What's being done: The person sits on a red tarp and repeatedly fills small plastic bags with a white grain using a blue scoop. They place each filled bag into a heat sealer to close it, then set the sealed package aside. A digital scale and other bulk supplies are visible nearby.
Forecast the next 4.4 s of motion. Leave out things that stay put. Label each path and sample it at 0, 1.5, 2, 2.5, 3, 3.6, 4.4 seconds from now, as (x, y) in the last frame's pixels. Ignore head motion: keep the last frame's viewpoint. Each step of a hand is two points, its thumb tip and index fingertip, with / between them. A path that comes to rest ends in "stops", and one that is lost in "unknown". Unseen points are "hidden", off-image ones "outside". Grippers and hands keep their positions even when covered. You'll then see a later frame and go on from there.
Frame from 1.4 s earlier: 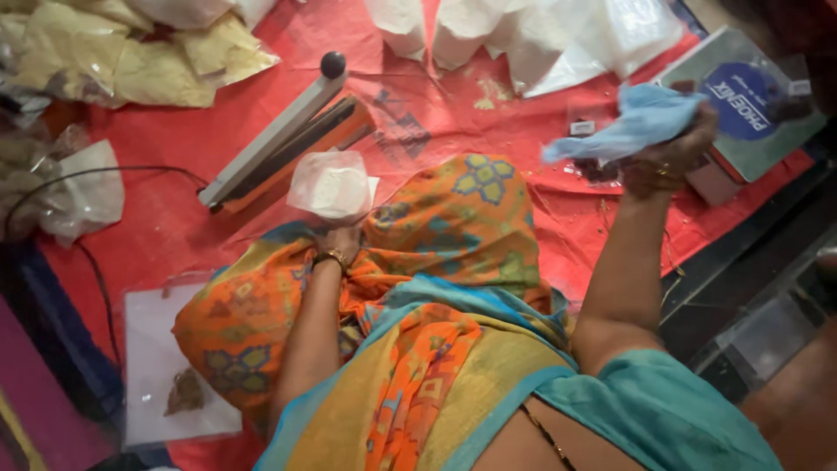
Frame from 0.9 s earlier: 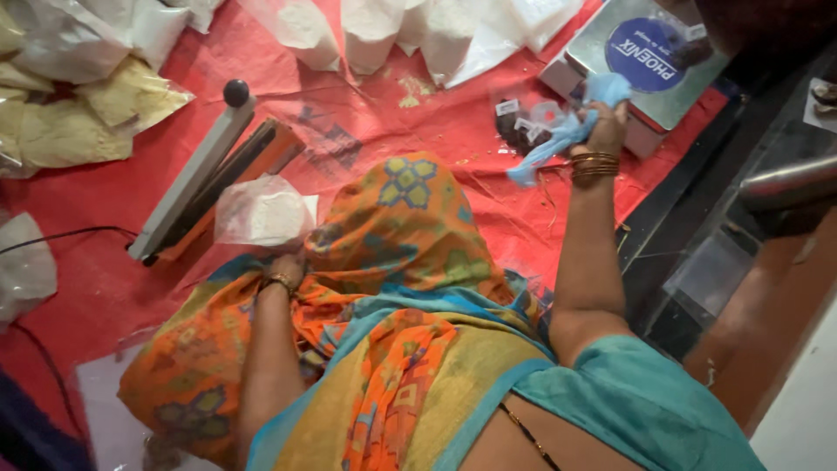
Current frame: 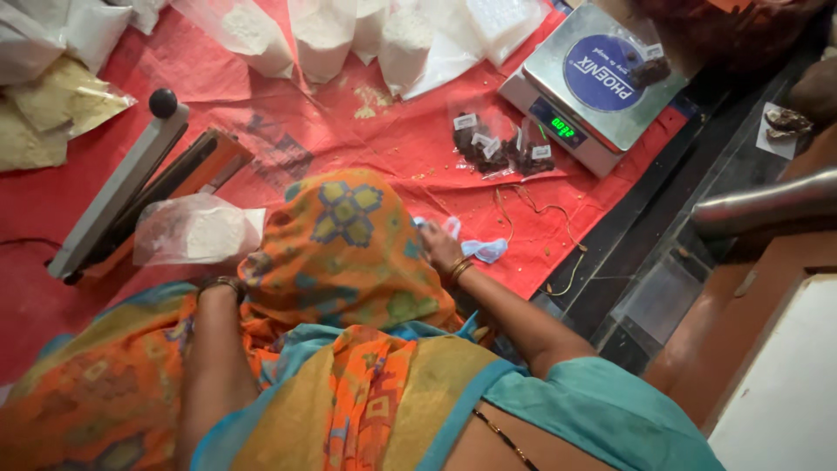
left hand: (248, 250)/(250, 256) (257, 244)/(259, 253) (261, 250)/(262, 260) (279, 247)/(279, 258) (269, 245)/(270, 256) (269, 250)/(270, 261) (266, 251)/(267, 264)
right hand: (421, 251)/(421, 234) (450, 236)/(447, 220) stops

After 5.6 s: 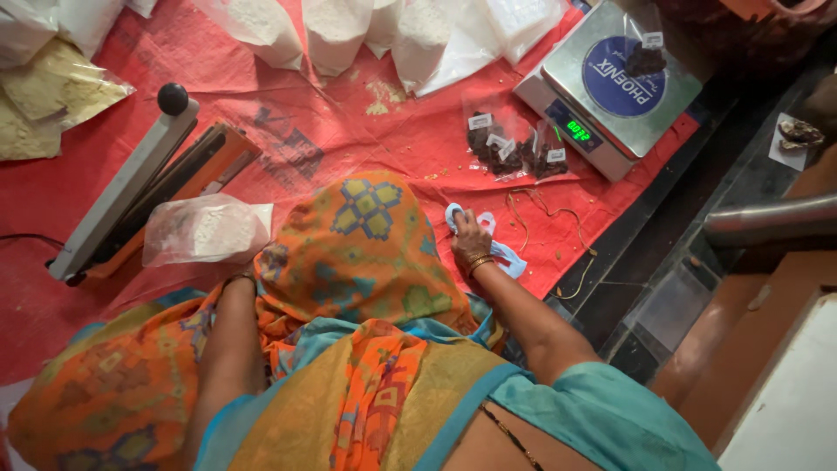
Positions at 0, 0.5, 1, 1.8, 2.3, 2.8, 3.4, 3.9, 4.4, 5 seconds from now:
light blue cloth: (489, 243) (467, 187) (279, 163) (257, 226) (244, 217) (255, 236) (229, 223) (251, 216) (268, 233) (264, 205)
clear bag of white flour: (209, 230) (231, 233) (216, 234) (208, 251) (215, 259) (208, 250) (212, 255) (219, 241) (232, 234) (226, 249)
left hand: (289, 249)/(289, 263) (286, 242)/(291, 256) (168, 266)/(162, 252) (164, 282)/(164, 282) (151, 281)/(150, 279) (200, 289)/(199, 291) (193, 286)/(178, 291) (165, 218)/(165, 221) (194, 280)/(197, 280) (180, 266)/(174, 269)
right hand: (458, 234)/(455, 215) (464, 195)/(465, 186) (285, 164)/(266, 161) (196, 292)/(196, 283) (251, 283)/(238, 278) (229, 289)/(225, 289) (249, 267)/(250, 269) (232, 278)/(231, 276) (217, 289)/(225, 279) (261, 251)/(251, 251)

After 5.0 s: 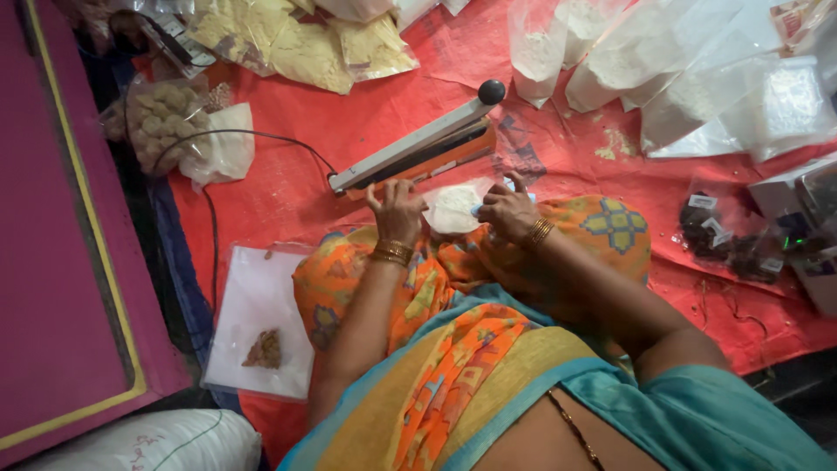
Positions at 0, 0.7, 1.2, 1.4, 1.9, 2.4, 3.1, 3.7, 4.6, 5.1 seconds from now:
light blue cloth: (515, 187) (490, 210) (486, 172) (484, 162) (521, 114) (509, 179) stops
clear bag of white flour: (454, 208) (444, 194) (444, 204) (447, 208) (444, 201) (439, 214) (434, 212) (436, 212) (448, 205) (449, 204)
left hand: (426, 205)/(422, 205) (419, 226)/(422, 226) (428, 225)/(422, 226) (429, 223)/(421, 222) (414, 213)/(404, 185) (423, 230)/(415, 201) (392, 199)/(401, 202) (397, 190)/(399, 195) (412, 189)/(414, 202) (401, 179)/(411, 192)
right hand: (490, 223)/(481, 219) (439, 231)/(439, 231) (478, 210)/(475, 212) (483, 196)/(482, 198) (513, 164)/(508, 160) (471, 223)/(466, 197) (469, 187)/(466, 190) (460, 193)/(459, 192) (469, 162)/(469, 163) (471, 137)/(469, 134)

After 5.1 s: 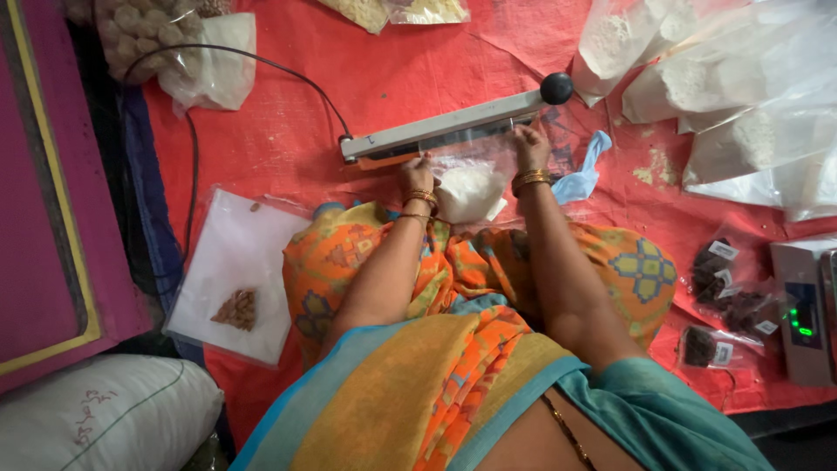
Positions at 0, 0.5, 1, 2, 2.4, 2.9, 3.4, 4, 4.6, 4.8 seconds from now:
left hand: (427, 149)/(434, 165) (425, 150)/(434, 158) (418, 148)/(427, 165) (424, 151)/(433, 162) (428, 145)/(435, 159) (425, 145)/(435, 159) (424, 145)/(434, 158) (426, 154)/(431, 162) (432, 133)/(433, 140) (434, 152)/(436, 145)
right hand: (514, 122)/(512, 119) (537, 75)/(536, 73) (533, 80)/(531, 77) (530, 80)/(531, 80) (552, 102)/(559, 98) (498, 140)/(482, 133) (556, 73)/(547, 67) (534, 80)/(531, 83) (529, 161)/(537, 139) (508, 204)/(503, 194)

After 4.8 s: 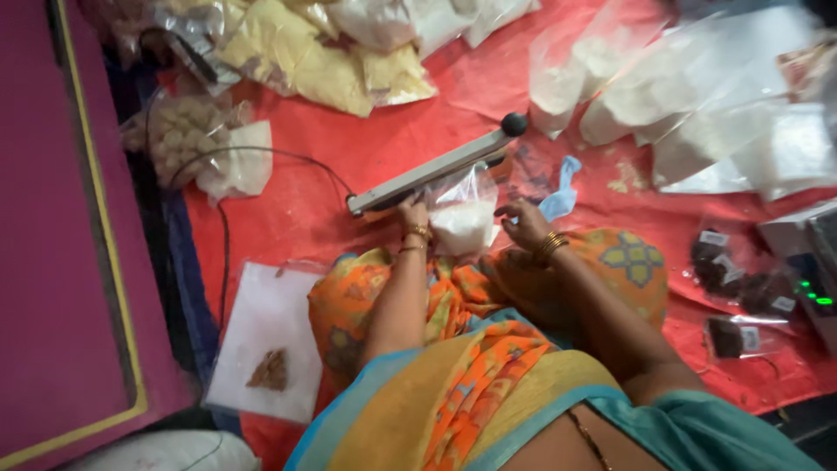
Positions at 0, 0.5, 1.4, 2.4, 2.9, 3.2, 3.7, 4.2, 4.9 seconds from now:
clear bag of white flour: (462, 220) (500, 214) (481, 226) (463, 228) (482, 146) outside outside stops
clear bag of white flour: (555, 89) (555, 89) (555, 89) (555, 89) (555, 89) (555, 89) (555, 89) (557, 87) (546, 168)
left hand: (426, 186)/(428, 181) (446, 240)/(443, 237) (449, 232)/(441, 228) (386, 157)/(391, 161) (382, 149)/(396, 154) (386, 148)/(401, 155) (389, 156)/(402, 162) (389, 159)/(402, 167) (419, 191)/(421, 187)
right hand: (503, 221)/(496, 213) (451, 242)/(449, 236) (562, 164)/(559, 166) (491, 211)/(490, 216) (513, 99)/(513, 96) outside (592, 60)/(581, 54) (559, 79)/(567, 64) (586, 131)/(574, 132)

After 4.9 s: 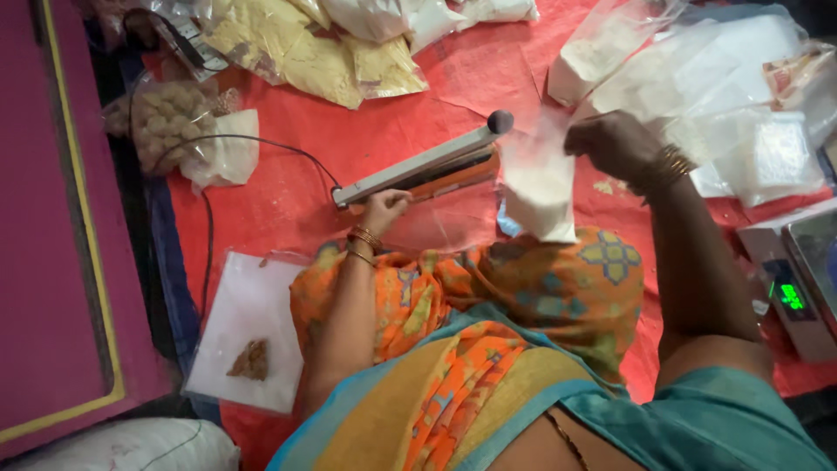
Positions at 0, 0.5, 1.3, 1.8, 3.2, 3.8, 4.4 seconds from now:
light blue cloth: (506, 220) (506, 220) (531, 198) (526, 165) (442, 236) (471, 228) (438, 204)
clear bag of white flour: (539, 183) (456, 212) (454, 215) (455, 207) (465, 189) (465, 189) (428, 219)
left hand: (407, 197)/(410, 193) (424, 214)/(421, 214) (411, 197)/(413, 189) (433, 196)/(434, 186) (436, 191)/(429, 172) (467, 233)/(468, 227) (415, 215)/(412, 211)
right hand: (583, 147)/(570, 147) (508, 195)/(500, 196) (530, 186)/(536, 185) (550, 165)/(553, 151) (455, 231)/(451, 232) (473, 217)/(458, 208) (434, 233)/(442, 210)

